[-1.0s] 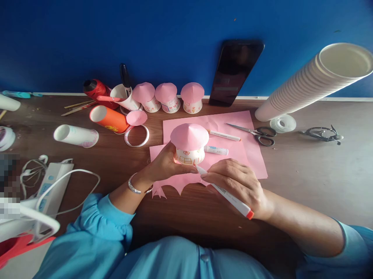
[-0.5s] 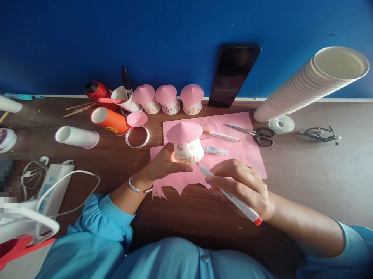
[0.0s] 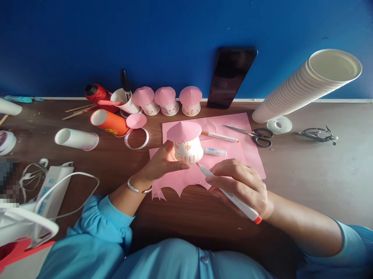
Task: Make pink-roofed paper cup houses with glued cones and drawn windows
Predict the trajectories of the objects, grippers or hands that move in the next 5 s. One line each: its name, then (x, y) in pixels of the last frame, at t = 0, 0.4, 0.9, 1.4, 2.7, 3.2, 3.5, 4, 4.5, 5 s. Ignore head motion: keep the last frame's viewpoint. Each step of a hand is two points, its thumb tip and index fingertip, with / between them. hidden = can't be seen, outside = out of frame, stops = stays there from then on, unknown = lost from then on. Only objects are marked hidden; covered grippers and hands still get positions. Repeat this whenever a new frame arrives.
left hand: (191, 165)/(194, 138) (191, 166)/(195, 140) (193, 167)/(197, 142) (193, 168)/(196, 145) (193, 170)/(197, 145) (194, 170)/(198, 146) (194, 170)/(196, 148) (196, 170)/(197, 147) (199, 172)/(196, 147) (200, 173)/(198, 149)
right hand: (215, 187)/(207, 182) (217, 188)/(209, 181) (216, 183)/(209, 176) (215, 182)/(206, 174) (216, 183)/(207, 177) (215, 180)/(211, 174) (215, 181)/(210, 176) (215, 184)/(208, 180) (213, 184)/(204, 177) (213, 183)/(204, 176)

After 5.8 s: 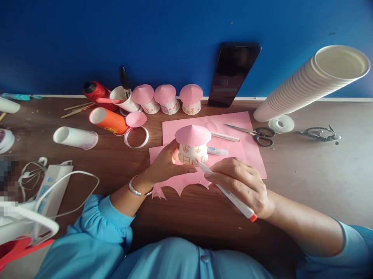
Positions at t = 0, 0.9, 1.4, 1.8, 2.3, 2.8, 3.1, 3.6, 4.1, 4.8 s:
left hand: (201, 172)/(199, 148) (199, 172)/(200, 145) (201, 171)/(199, 147) (201, 172)/(199, 147) (201, 170)/(198, 147) (202, 168)/(194, 141) stops

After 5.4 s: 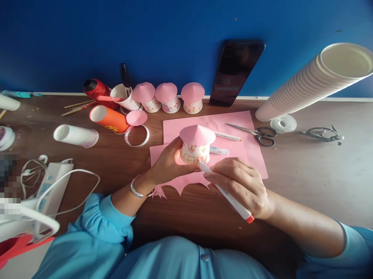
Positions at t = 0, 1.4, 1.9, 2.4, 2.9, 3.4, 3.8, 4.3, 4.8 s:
paper cup house with pink roof: (196, 145) (196, 144) (195, 144) (193, 139) (190, 137) (189, 139) (190, 142) (191, 144) (192, 145)
white marker with red end: (226, 192) (227, 191) (228, 194) (231, 189) (234, 185) (225, 192) (226, 197) (228, 193) (228, 191)
left hand: (204, 168)/(197, 146) (204, 170)/(198, 143) (203, 169)/(198, 140) (199, 164)/(194, 135) (192, 159)/(194, 135) (191, 159)/(197, 140) (196, 169)/(196, 139) (195, 171)/(199, 141) (195, 172)/(200, 141)
right hand: (213, 182)/(206, 176) (215, 181)/(207, 175) (214, 184)/(205, 179) (220, 180)/(209, 175) (221, 180)/(213, 176) (213, 185)/(206, 182) (214, 191)/(205, 187) (215, 184)/(207, 178) (214, 182)/(207, 176)

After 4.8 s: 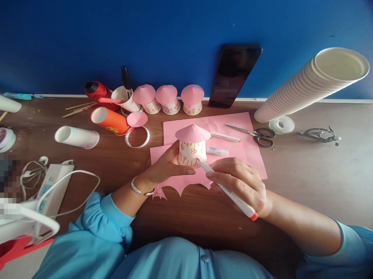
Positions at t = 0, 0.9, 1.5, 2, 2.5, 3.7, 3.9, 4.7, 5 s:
left hand: (195, 173)/(199, 142) (195, 172)/(199, 142) (198, 173)/(199, 141) (198, 173)/(198, 143) (201, 174)/(200, 144) (202, 172)/(199, 142) (203, 172)/(199, 140) (194, 164)/(193, 136) (193, 167)/(195, 141)

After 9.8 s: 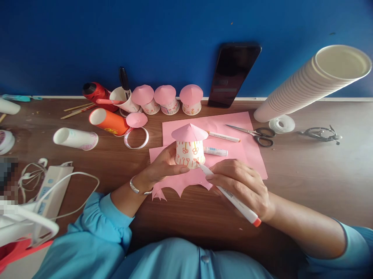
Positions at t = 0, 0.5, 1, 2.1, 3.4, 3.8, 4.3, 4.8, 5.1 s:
paper cup house with pink roof: (190, 146) (190, 145) (181, 144) (183, 153) (196, 147) (186, 138) (192, 142) stops
white marker with red end: (230, 195) (230, 197) (232, 197) (232, 162) (233, 162) (260, 171) (231, 199) (226, 193) (226, 192)
left hand: (190, 171)/(196, 144) (189, 169)/(195, 144) (185, 169)/(190, 141) (176, 175)/(190, 143) (202, 176)/(199, 146) (188, 163)/(190, 141) (192, 167)/(194, 137) (194, 166)/(195, 138) (195, 166)/(198, 143)
right hand: (215, 186)/(207, 179) (216, 188)/(206, 181) (218, 188)/(210, 185) (211, 174)/(216, 164) (211, 169)/(224, 162) (244, 173)/(230, 160) (217, 189)/(210, 188) (213, 184)/(207, 182) (213, 184)/(206, 183)

